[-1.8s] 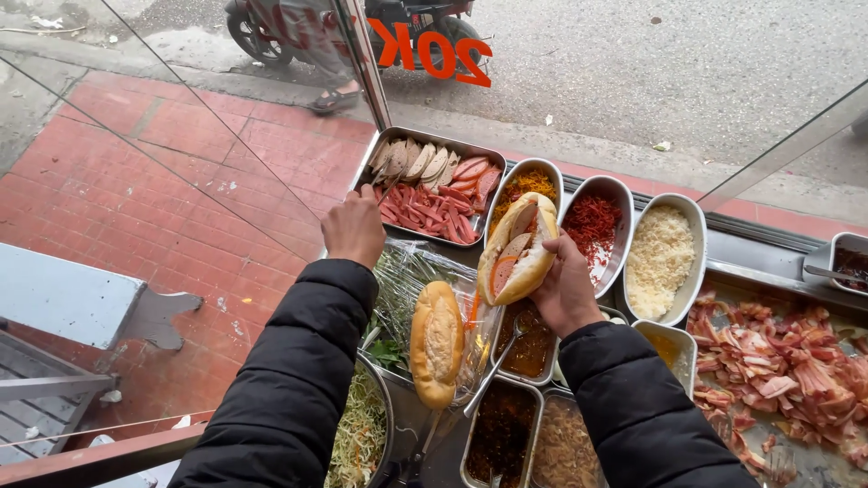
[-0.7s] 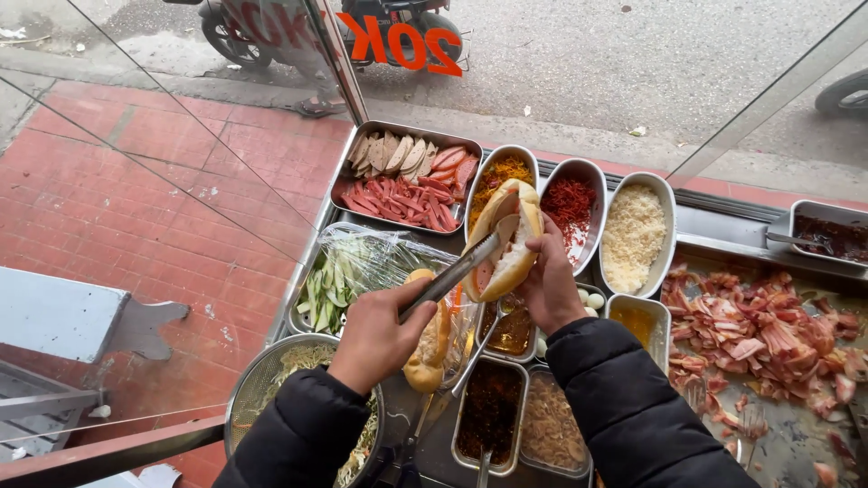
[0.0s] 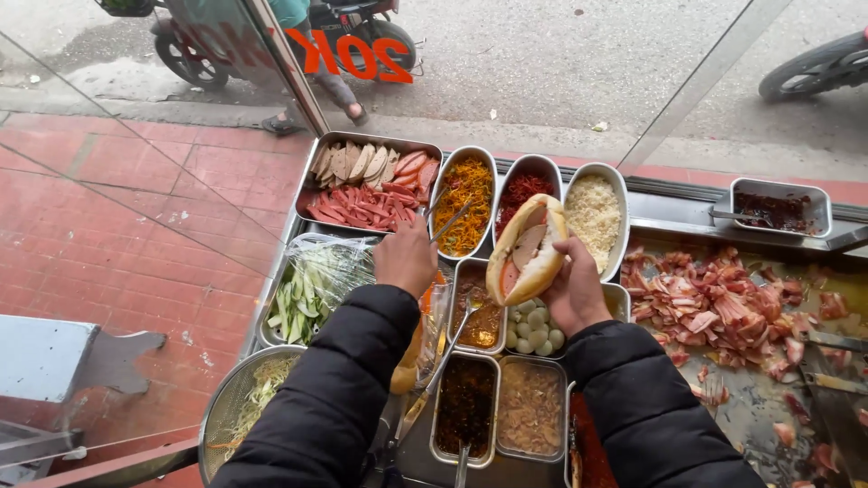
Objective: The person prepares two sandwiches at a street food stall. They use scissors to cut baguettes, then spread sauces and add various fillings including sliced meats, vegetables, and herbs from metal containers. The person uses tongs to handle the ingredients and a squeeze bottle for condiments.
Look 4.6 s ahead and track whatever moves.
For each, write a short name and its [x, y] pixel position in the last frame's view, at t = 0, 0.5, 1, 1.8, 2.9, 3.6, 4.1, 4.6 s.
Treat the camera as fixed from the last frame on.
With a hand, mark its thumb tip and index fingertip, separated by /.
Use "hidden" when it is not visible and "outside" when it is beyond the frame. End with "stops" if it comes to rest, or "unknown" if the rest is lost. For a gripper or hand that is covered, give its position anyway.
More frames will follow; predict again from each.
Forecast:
filled baguette sandwich: [526, 249] [517, 229] [478, 232] [460, 241] [473, 235] [524, 237] [518, 229] [494, 237]
narrow metal tongs: [442, 220] [434, 232] [379, 232] [428, 254] [425, 262] [436, 228] [424, 235] [466, 258]
clump of orange shreds: hidden hidden hidden hidden hidden hidden [460, 206] [503, 211]
pink sausage strips: hidden hidden [394, 215] [456, 225] [469, 227] [524, 237] [513, 234] [485, 248]
pale pork slice: [529, 241] [520, 223] [480, 224] hidden hidden hidden hidden hidden
left hand: [437, 248]/[422, 232] [426, 264]/[420, 247] [383, 254]/[368, 237] [411, 294]/[404, 258] [405, 294]/[411, 270] [423, 263]/[412, 237] [417, 262]/[418, 243] [449, 289]/[449, 248]
right hand: [555, 238]/[544, 230] [540, 218]/[536, 208] [499, 220]/[499, 206] [486, 229]/[485, 214] [493, 228]/[502, 203] [555, 228]/[538, 218] [540, 214]/[539, 207] [526, 221]/[507, 218]

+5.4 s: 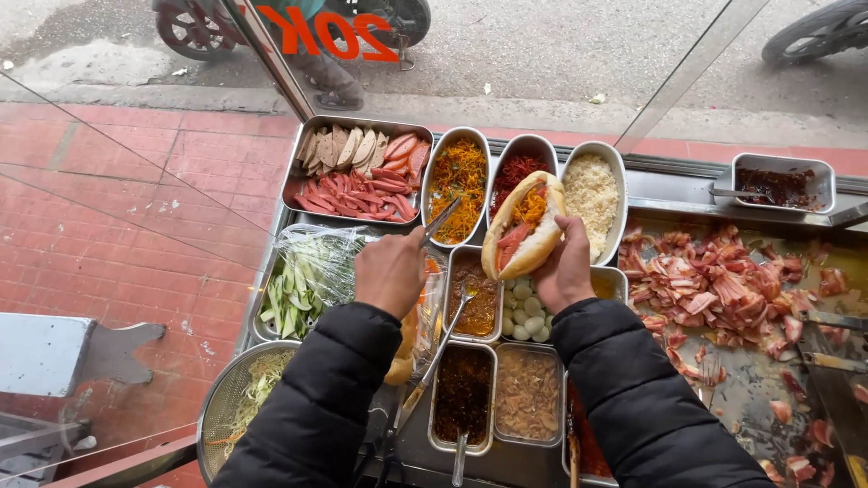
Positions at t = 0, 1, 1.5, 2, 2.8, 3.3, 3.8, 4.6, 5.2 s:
filled baguette sandwich: [523, 226] [579, 241] [589, 237] [573, 228] [570, 262] [585, 271] [611, 290] [666, 278] [649, 278]
narrow metal tongs: [437, 222] [475, 281] [505, 218] [525, 236] [555, 279] [555, 312] [607, 308] [593, 217] [614, 317]
clump of orange shreds: [532, 205] [586, 222] [597, 220] [580, 209] hidden hidden hidden hidden hidden
clump of red shreds: hidden hidden [524, 185] [570, 206] [588, 259] [603, 274] [629, 292] [668, 270] [664, 259]
clump of pale meat floss: hidden hidden hidden hidden hidden hidden hidden [620, 200] [671, 292]
left hand: [423, 257]/[421, 239] [472, 302]/[472, 259] [497, 243]/[490, 233] [511, 275]/[516, 241] [530, 323]/[530, 280] [531, 352]/[532, 303] [573, 341]/[582, 293] [566, 253]/[571, 230] [582, 350]/[586, 299]
right hand: [559, 209]/[536, 209] [618, 232]/[595, 221] [628, 227]/[610, 219] [603, 215]/[607, 199] [613, 259]/[582, 241] [631, 274]/[601, 252] [655, 293]/[621, 273] [720, 279]/[685, 261] [697, 279]/[662, 253]

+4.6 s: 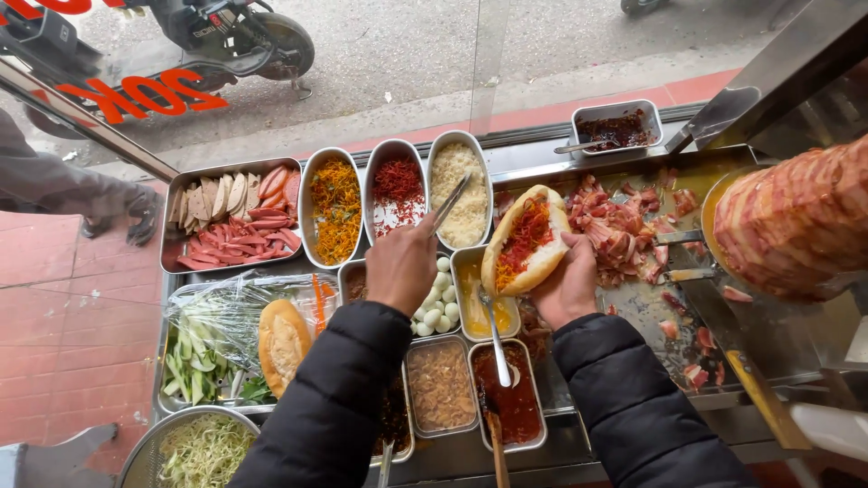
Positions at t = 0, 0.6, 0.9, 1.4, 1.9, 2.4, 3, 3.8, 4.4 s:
filled baguette sandwich: [526, 241] [502, 247] [503, 273] [472, 323] [424, 439] [342, 385] [300, 352] [279, 365] [301, 351]
narrow metal tongs: [449, 203] [457, 296] [479, 310] [422, 406] [246, 397] [166, 387] [189, 397] [228, 416] [166, 454]
cucumber strip: hidden hidden hidden hidden hidden hidden hidden [243, 362] [301, 330]
clump of red shreds: [526, 233] [510, 227] [507, 250] [474, 297] [414, 408] [331, 358] [288, 328] hidden hidden
clump of pale meat floss: [467, 182] [498, 259] [503, 284] [455, 359] [432, 452] [347, 393] [304, 359] hidden hidden
left hand: [433, 243]/[435, 221] [435, 336]/[430, 287] [445, 356]/[455, 313] [416, 461]/[389, 402] [253, 446]/[246, 416] [175, 425]/[165, 420] [171, 425]/[166, 419] outside/[197, 442] [182, 470]/[165, 431]
right hand: [563, 230]/[542, 220] [535, 238]/[512, 221] [533, 270]/[514, 246] [505, 318]/[476, 293] [454, 424]/[421, 393] [356, 360]/[338, 352] [305, 325]/[299, 327] [299, 347]/[277, 334] [312, 331]/[304, 321]

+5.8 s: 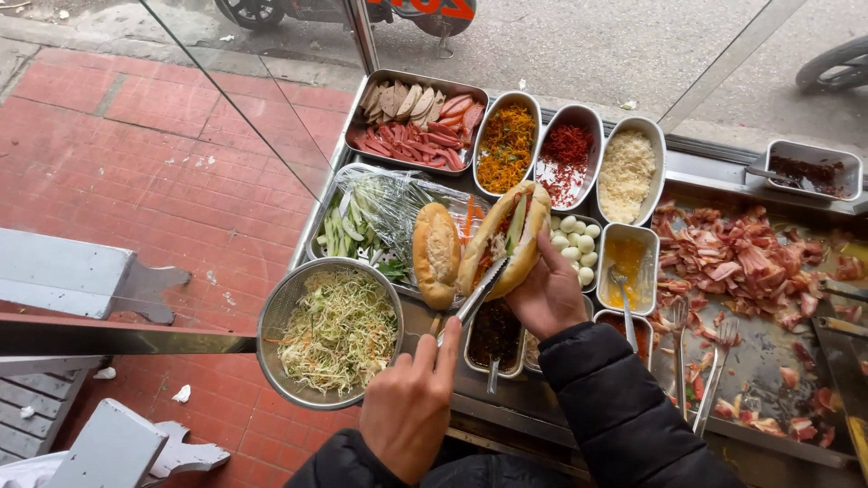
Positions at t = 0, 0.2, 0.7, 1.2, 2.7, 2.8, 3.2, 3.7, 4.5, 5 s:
filled baguette sandwich: [505, 244] [513, 251] [543, 252] [540, 246] [531, 254] [533, 254] [543, 260] [530, 261] [525, 240] [495, 247]
plain split baguette: [435, 255] [435, 255] [435, 255] [431, 234] [336, 208] stops
narrow metal tongs: [473, 298] [471, 280] [401, 274] [392, 283] [398, 268] [396, 266] [400, 218] [379, 177] [433, 280] [460, 296]
clear plastic wrap: [404, 213] [404, 213] [404, 213] [404, 213] [421, 227] [422, 225] [425, 204] [437, 188] [427, 187] [427, 187]
cucumber strip: [517, 224] [523, 229] [558, 233] [553, 228] [542, 235] [545, 235] [553, 241] [539, 242] [534, 222] hidden
cucumber strip: [494, 274] [505, 278] [535, 278] [532, 274] [531, 282] [533, 283] [543, 287] [531, 286] [516, 262] [481, 273]
white pickled radish strips: hidden hidden hidden hidden hidden hidden hidden hidden [455, 245] [503, 234]
left hand: [429, 364]/[451, 317] [448, 334]/[442, 286] [396, 316]/[369, 284] [385, 315]/[378, 293] [385, 290]/[370, 287] [385, 290]/[373, 286] [387, 234]/[381, 230] [376, 201]/[360, 193] [423, 318]/[416, 293] [450, 341]/[435, 298]
right hand: [539, 230]/[506, 221] [551, 240]/[513, 227] [581, 236]/[546, 228] [577, 231]/[545, 225] [573, 234]/[535, 221] [573, 238]/[539, 224] [572, 245]/[547, 233] [559, 243]/[532, 239] [551, 231]/[532, 224] [519, 256]/[500, 225]

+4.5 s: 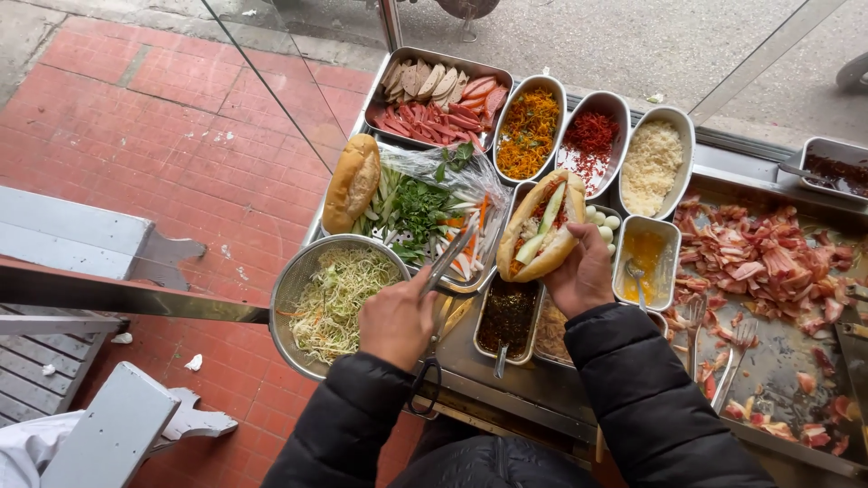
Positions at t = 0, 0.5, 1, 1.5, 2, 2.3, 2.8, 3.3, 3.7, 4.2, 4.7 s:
filled baguette sandwich: [541, 226] [510, 232] [538, 237] [548, 235] [535, 238] [529, 239] [531, 243] [514, 231] [489, 230] [523, 233] [543, 250]
narrow metal tongs: [445, 262] [473, 279] [488, 283] [458, 271] [473, 272] [491, 288] [403, 246] [388, 228] [445, 235] [503, 254] [533, 280]
cucumber strip: [530, 248] [494, 257] [516, 259] [538, 261] [521, 262] [516, 264] hidden hidden hidden hidden hidden
bunch of green herbs: hidden hidden hidden hidden hidden hidden [422, 211] [416, 202] [479, 225] [527, 224] [541, 242]
white pickled radish strips: [469, 228] [520, 217] [546, 228] [551, 222] [535, 224] [532, 230] [532, 231] [511, 220] hidden hidden hidden
left hand: [433, 299]/[427, 274] [460, 322]/[447, 278] [470, 327]/[459, 277] [445, 314]/[439, 283] [449, 326]/[445, 284] [464, 339]/[462, 295] [400, 283]/[381, 251] [382, 262]/[377, 237] [420, 284]/[424, 246] [476, 316]/[468, 267] [501, 337]/[502, 288]
right hand: [569, 218]/[549, 210] [535, 241]/[517, 210] [568, 245]/[545, 220] [580, 235]/[560, 216] [562, 242]/[547, 217] [574, 233]/[533, 214] [568, 232]/[540, 216] [553, 216]/[522, 204] [531, 211]/[495, 197] [560, 229]/[518, 211] [584, 250]/[542, 218]

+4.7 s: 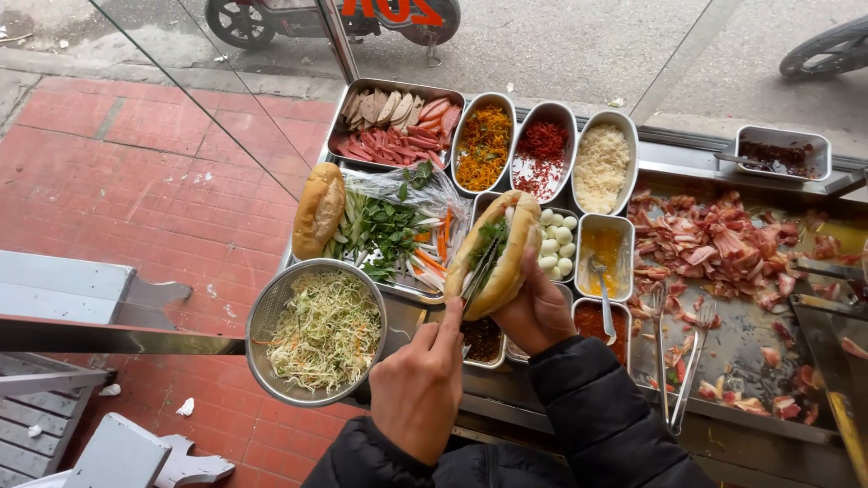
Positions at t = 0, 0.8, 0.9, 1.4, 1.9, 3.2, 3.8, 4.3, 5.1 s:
filled baguette sandwich: [494, 255] [558, 266] [575, 269] [697, 330] outside outside outside outside outside
narrow metal tongs: [476, 282] [558, 296] [551, 321] [421, 243] [441, 274] hidden hidden hidden hidden
slotted metal tongs: [678, 357] [678, 357] [678, 357] [678, 357] [678, 357] outside outside outside outside
bunch of green herbs: [488, 247] [546, 281] [557, 285] [685, 351] outside outside hidden hidden hidden
left hand: [460, 341]/[455, 294] [522, 357]/[518, 310] [518, 370]/[512, 321] [423, 276]/[401, 246] [667, 377]/[649, 310] outside outside outside outside
right hand: [529, 250]/[492, 225] [584, 263]/[548, 244] [600, 265]/[569, 247] [737, 329]/[673, 307] outside outside outside outside outside

